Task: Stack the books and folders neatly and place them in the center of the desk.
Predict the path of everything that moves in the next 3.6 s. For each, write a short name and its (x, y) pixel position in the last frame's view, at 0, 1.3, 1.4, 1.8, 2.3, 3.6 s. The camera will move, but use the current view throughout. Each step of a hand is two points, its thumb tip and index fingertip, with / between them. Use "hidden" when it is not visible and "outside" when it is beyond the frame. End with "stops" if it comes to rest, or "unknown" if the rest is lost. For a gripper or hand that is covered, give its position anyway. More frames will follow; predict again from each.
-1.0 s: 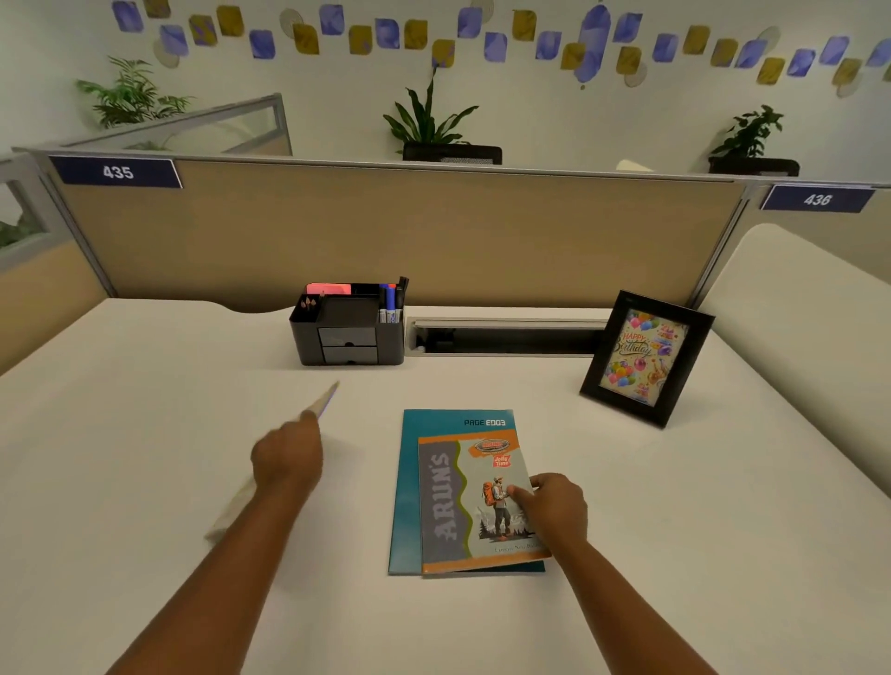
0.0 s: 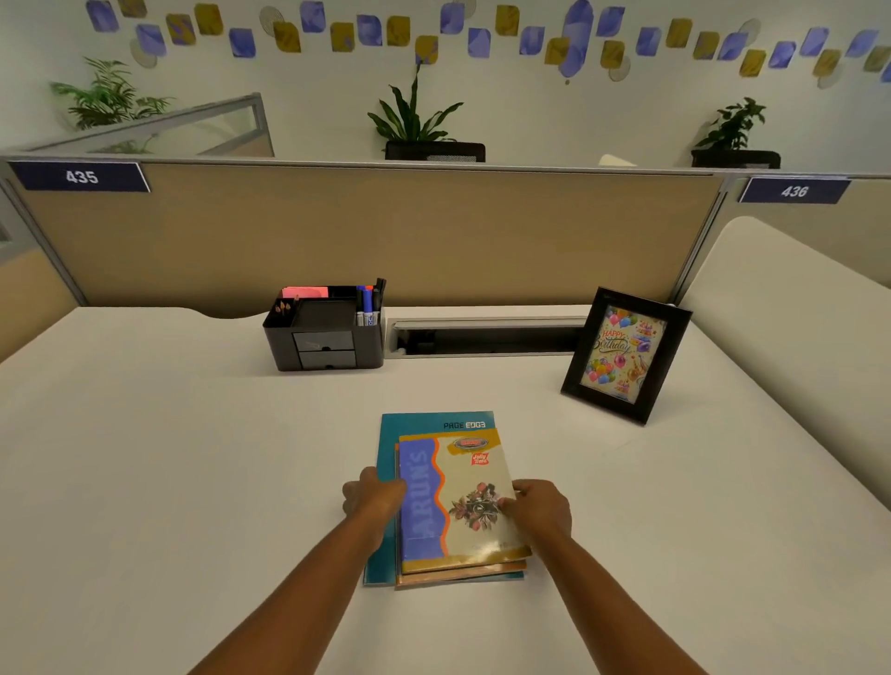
teal Page Edge folder: (443, 495) (445, 433) (446, 431) (448, 427) (444, 434) (430, 400)
cream and blue notebook with flower picture: (458, 498) (450, 456) (443, 457) (435, 458) (434, 466) (425, 411)
left hand: (405, 476)/(375, 475) (438, 443)/(407, 430) (434, 458)/(408, 430) (431, 445)/(410, 432) (421, 435)/(408, 435) (387, 406)/(385, 419)
right hand: (499, 500)/(500, 493) (489, 459)/(513, 452) (483, 459)/(505, 451) (480, 461)/(507, 447) (475, 464)/(488, 448) (460, 394)/(476, 398)

